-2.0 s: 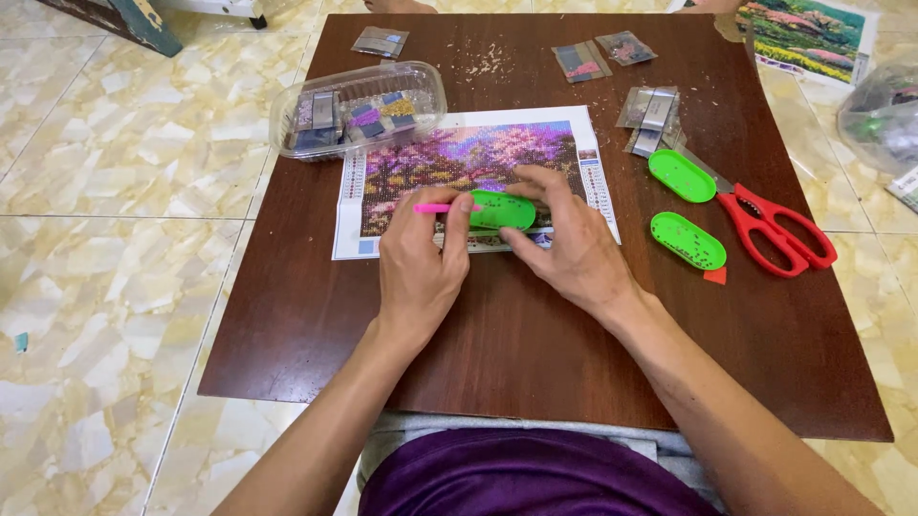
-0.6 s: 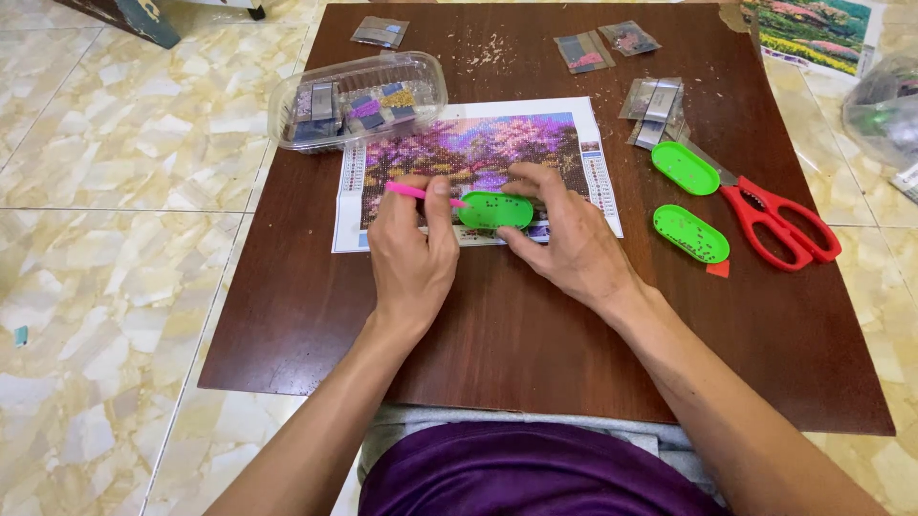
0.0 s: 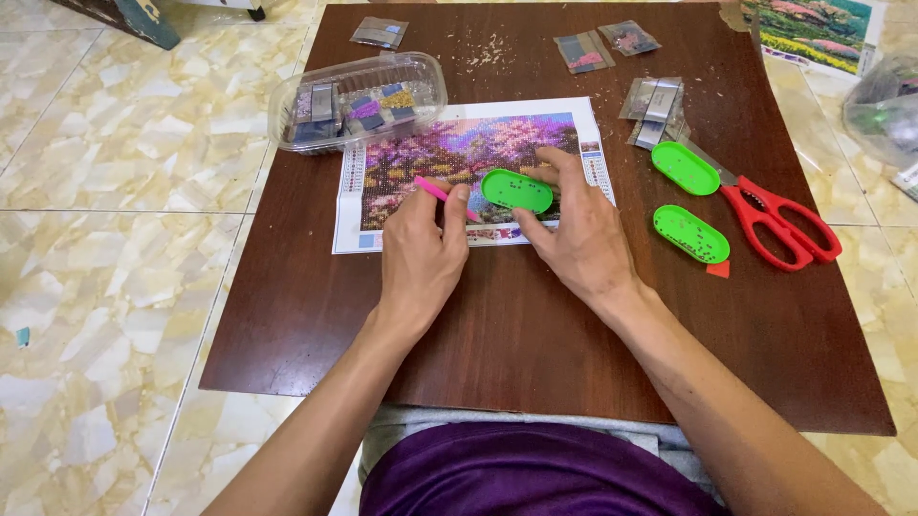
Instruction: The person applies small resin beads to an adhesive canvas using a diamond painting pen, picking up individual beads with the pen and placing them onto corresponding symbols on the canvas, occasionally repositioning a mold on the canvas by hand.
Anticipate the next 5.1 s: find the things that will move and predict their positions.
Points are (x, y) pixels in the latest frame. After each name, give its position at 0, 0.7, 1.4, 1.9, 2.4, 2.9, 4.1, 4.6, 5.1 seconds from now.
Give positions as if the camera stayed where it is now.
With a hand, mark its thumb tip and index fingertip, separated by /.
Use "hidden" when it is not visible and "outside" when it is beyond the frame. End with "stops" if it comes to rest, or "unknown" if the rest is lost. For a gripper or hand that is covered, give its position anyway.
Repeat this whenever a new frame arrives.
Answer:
pink diamond painting pen: (448, 198) (453, 199) (455, 199) (451, 198) (461, 201) (458, 209) (482, 243) stops
green oval bead tray: (516, 191) (516, 191) (517, 192) (515, 192) (517, 192) (518, 191) (522, 185) (523, 184) (542, 171)
left hand: (458, 187)/(459, 202) (466, 188)/(467, 203) (474, 191)/(470, 207) (468, 189)/(469, 208) (483, 195)/(471, 207) (454, 219)/(469, 208) (477, 246)/(492, 233) stops
right hand: (517, 212)/(536, 152) (518, 214)/(537, 154) (517, 214)/(535, 154) (518, 214)/(536, 155) (518, 213)/(535, 153) (518, 212)/(537, 152) (525, 206)/(549, 147) (526, 204)/(550, 145) (541, 192)/(569, 135)

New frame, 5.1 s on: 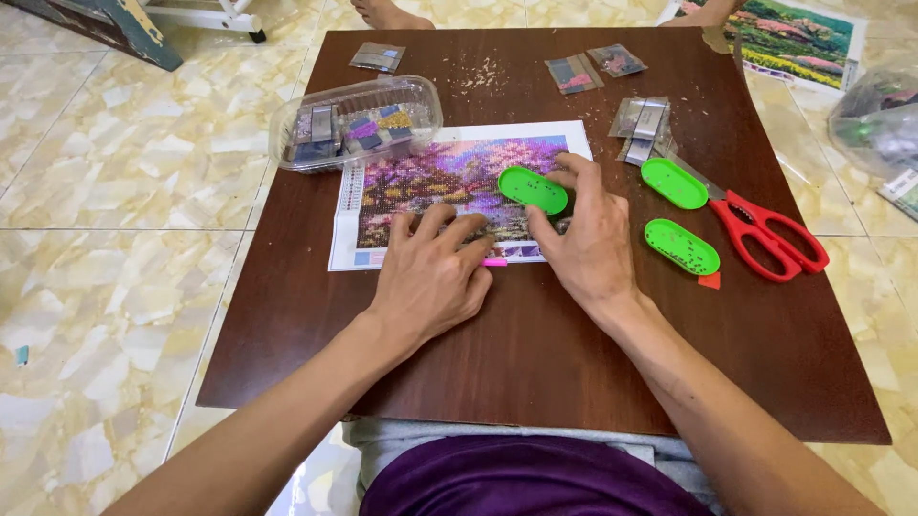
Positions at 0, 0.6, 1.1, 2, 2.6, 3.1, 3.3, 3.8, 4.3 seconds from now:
pink diamond painting pen: (478, 261) (429, 195) (424, 157) (475, 203) (476, 204) (477, 204) (474, 203) (475, 203) (450, 194)
green oval bead tray: (534, 189) (531, 201) (521, 210) (511, 218) stops
left hand: (475, 268)/(491, 249) (432, 194)/(443, 182) (437, 147)/(453, 158) (490, 190)/(491, 202) (489, 188)/(492, 206) (490, 187)/(493, 205) (489, 189)/(490, 204) (490, 190)/(489, 206) (453, 178)/(464, 197)
right hand: (533, 209)/(558, 155) (531, 224)/(546, 175) (525, 232)/(537, 179) (516, 240)/(521, 183) stops

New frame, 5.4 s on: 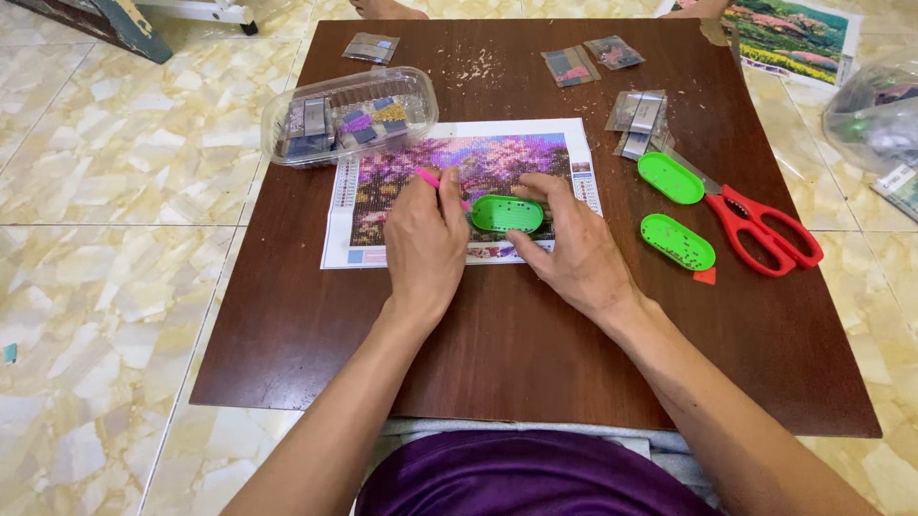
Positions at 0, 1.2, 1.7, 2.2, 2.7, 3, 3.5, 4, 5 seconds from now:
pink diamond painting pen: (443, 189) (459, 197) (464, 197) (464, 197) (467, 200) (462, 195) (456, 193) (456, 192) (491, 225)
green oval bead tray: (506, 215) (524, 199) stops
left hand: (446, 174)/(456, 195) (467, 178)/(475, 206) (474, 182)/(478, 210) (475, 182)/(477, 209) (476, 181)/(478, 208) (467, 181)/(471, 208) (460, 179)/(472, 207) (458, 177)/(470, 208) (484, 232)/(490, 231)
right hand: (512, 233)/(519, 176) (526, 219)/(548, 164) stops

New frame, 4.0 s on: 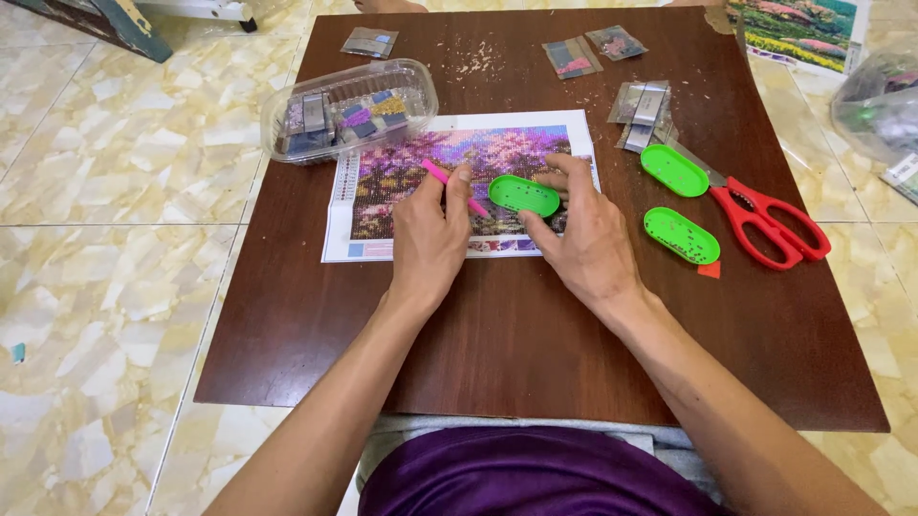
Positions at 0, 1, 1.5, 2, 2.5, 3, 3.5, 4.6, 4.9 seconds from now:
pink diamond painting pen: (456, 188) (492, 221) (454, 201) (446, 193) (451, 193) (430, 185) (475, 195) (456, 192) (461, 191)
left hand: (458, 172)/(470, 203) (485, 228)/(491, 226) (462, 202)/(471, 190) (447, 171)/(467, 203) (454, 174)/(466, 208) (431, 168)/(454, 194) (490, 190)/(489, 198) (472, 186)/(475, 196) (477, 189)/(473, 207)
right hand: (523, 216)/(547, 159) (525, 213)/(547, 158) (526, 214)/(548, 159) (524, 216)/(544, 161) (525, 216)/(545, 161) (523, 218)/(541, 160) (516, 229)/(526, 169) (525, 219)/(540, 161) (527, 216)/(549, 158)

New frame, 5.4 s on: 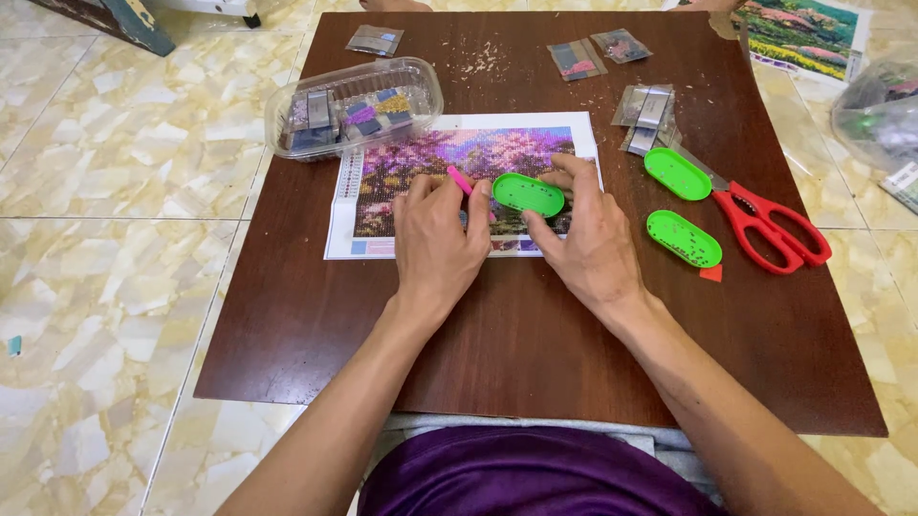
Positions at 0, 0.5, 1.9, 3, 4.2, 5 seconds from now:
pink diamond painting pen: (468, 189) (469, 189) (430, 177) (443, 174) (488, 197) (484, 195)
left hand: (483, 186)/(480, 207) (483, 184)/(483, 207) (437, 165)/(454, 183) (454, 178)/(460, 180) (502, 205)/(496, 203) (498, 201)/(494, 202)
right hand: (529, 215)/(554, 157) (529, 214)/(553, 158) (524, 221)/(540, 164) stops

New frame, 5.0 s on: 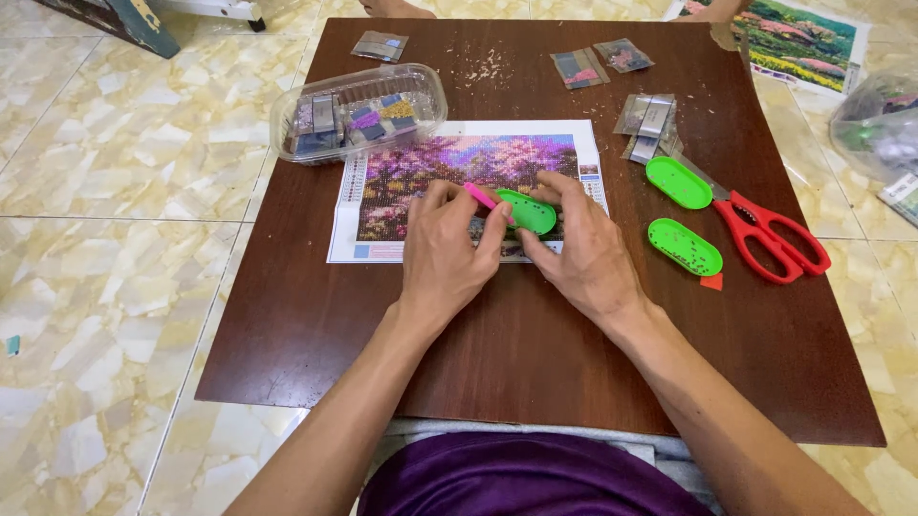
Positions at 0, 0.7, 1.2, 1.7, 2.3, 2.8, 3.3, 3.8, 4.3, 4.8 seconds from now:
pink diamond painting pen: (488, 202) (466, 192) (465, 193) (462, 193) (467, 192) (473, 192) (477, 194) (460, 190) (431, 182) (419, 184)
green oval bead tray: (522, 211) (527, 205) (538, 200) (537, 200) (537, 201) (537, 203) (535, 202) (537, 203) (533, 202) (527, 202)
left hand: (501, 208)/(498, 209) (476, 191)/(481, 194) (478, 200)/(476, 204) (476, 202)/(472, 206) (480, 200)/(476, 207) (486, 202)/(479, 213) (490, 201)/(485, 211) (477, 202)/(467, 208) (443, 183)/(448, 197) (433, 182)/(441, 196)
right hand: (525, 235)/(539, 177) (529, 225)/(547, 169) (535, 222)/(561, 169) (537, 224)/(561, 171) (537, 223)/(561, 171) (536, 223)/(560, 170) (535, 225)/(559, 172) (535, 226)/(559, 173) (533, 223)/(553, 170) (524, 223)/(543, 167)

